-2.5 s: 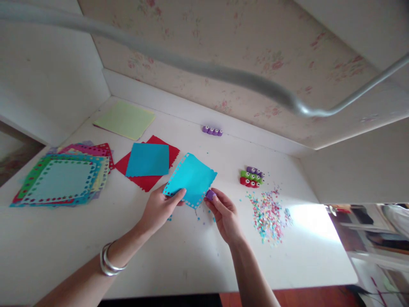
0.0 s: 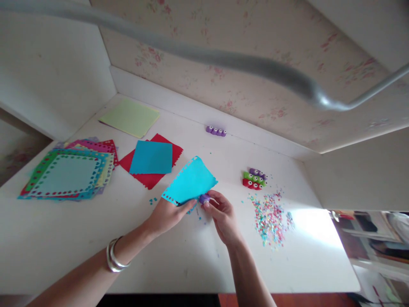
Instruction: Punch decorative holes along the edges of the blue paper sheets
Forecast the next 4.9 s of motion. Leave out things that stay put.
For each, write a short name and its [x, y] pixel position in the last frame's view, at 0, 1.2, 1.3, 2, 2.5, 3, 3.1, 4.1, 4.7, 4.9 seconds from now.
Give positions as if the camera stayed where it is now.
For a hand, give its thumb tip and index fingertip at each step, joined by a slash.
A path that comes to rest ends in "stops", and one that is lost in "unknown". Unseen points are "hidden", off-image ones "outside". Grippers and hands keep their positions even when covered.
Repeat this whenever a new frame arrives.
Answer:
blue paper sheet with punched edges: [191, 182] [189, 180] [188, 180] [191, 182] [193, 183] [192, 183] [192, 182] [199, 189] [196, 187] [195, 187]
right hand: [206, 203]/[208, 194] [202, 206]/[206, 195] [202, 206]/[206, 195] [204, 204]/[205, 195] [205, 204]/[207, 194] [206, 201]/[207, 194] [205, 202]/[207, 195] [204, 203]/[208, 194] [203, 206]/[200, 196] [202, 206]/[200, 197]

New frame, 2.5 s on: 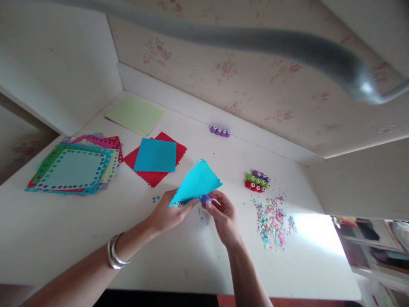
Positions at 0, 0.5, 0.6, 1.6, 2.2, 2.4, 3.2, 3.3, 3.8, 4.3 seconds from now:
blue paper sheet with punched edges: [197, 183] [195, 182] [195, 182] [202, 189] [198, 187] [198, 187] [188, 186] stops
right hand: [208, 204]/[210, 194] [209, 202]/[210, 195] [208, 203]/[210, 195] [207, 204]/[211, 195] [205, 206]/[203, 196] [204, 206]/[202, 197] [204, 198]/[209, 205] [203, 198]/[209, 206] [203, 198]/[213, 210] [202, 197]/[212, 209]

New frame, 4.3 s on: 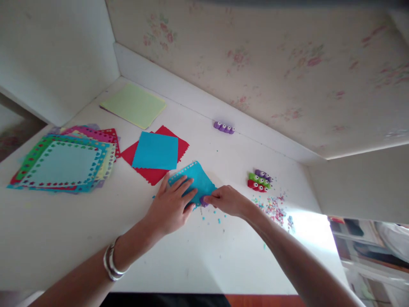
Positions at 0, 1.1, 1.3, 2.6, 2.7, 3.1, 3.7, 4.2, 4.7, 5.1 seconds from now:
blue paper sheet with punched edges: [193, 183] [193, 182] [193, 182] [193, 182] [193, 182] [193, 182] [190, 190] [197, 185] [200, 187] [200, 189]
small purple craft punch: [204, 201] [225, 203] [260, 174] [254, 170] stops
small purple craft punch: [231, 130] [231, 130] [231, 130] [231, 130] [231, 130] [231, 130] [237, 145] [226, 188] [217, 195] [216, 195]
left hand: [194, 203]/[199, 193] [191, 196]/[193, 185] [191, 195]/[193, 185] [189, 193]/[192, 184] [189, 193]/[193, 184] [187, 189]/[188, 179] [181, 189]/[181, 170] [192, 187]/[187, 180] [193, 190]/[187, 185] [192, 191]/[188, 187]
right hand: [206, 197]/[215, 210] [230, 206]/[225, 197] [262, 180]/[257, 171] [259, 171]/[256, 172] [258, 172]/[257, 173] [248, 148]/[243, 144] [238, 144]/[235, 144] [231, 193]/[229, 185] [225, 200]/[222, 189] [223, 199]/[220, 190]

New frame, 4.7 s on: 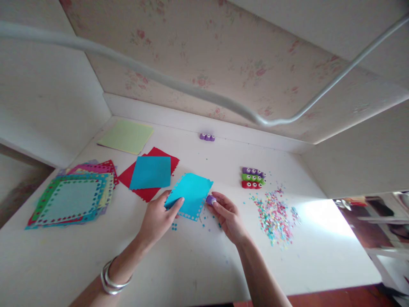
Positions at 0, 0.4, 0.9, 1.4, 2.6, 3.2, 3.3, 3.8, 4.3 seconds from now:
blue paper sheet with punched edges: [190, 195] [191, 196] [193, 198] [192, 201] [194, 205] stops
small purple craft punch: [210, 200] [209, 200] [208, 201] [207, 203] [206, 209] stops
left hand: [184, 199]/[180, 196] [184, 200]/[181, 197] [185, 202]/[183, 200] [186, 202]/[184, 198] [187, 206]/[187, 198] stops
right hand: [215, 202]/[213, 193] [213, 202]/[211, 194] [212, 203]/[211, 195] [208, 203]/[209, 198] [207, 212]/[202, 207] [208, 206]/[206, 203] [208, 206]/[207, 205] [207, 206]/[217, 215] [207, 206]/[221, 214]

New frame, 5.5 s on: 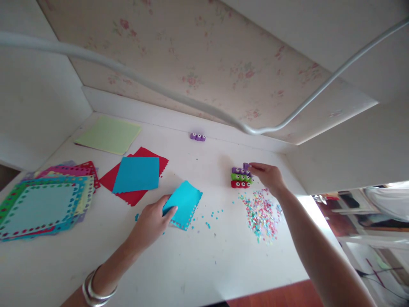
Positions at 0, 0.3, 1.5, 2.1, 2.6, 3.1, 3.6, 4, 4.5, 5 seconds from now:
blue paper sheet with punched edges: [183, 204] [183, 204] [184, 204] [184, 205] [184, 205] [184, 205] [183, 205] [180, 199] [180, 198] [177, 196]
small purple craft punch: [203, 137] [203, 137] [203, 137] [203, 137] [203, 137] [203, 137] [203, 137] [203, 137] [207, 146] [209, 178]

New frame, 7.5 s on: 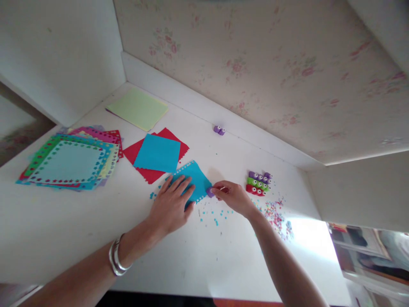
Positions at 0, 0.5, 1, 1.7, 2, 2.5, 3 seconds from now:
small purple craft punch: [210, 192] [205, 195] [204, 194] [212, 207] [216, 205] [273, 169] [265, 172]
right hand: [213, 190]/[213, 192] [207, 193]/[217, 206] [205, 192]/[217, 204] [216, 202]/[217, 204] [218, 206]/[213, 203] [275, 170]/[272, 168] [273, 173]/[265, 169]

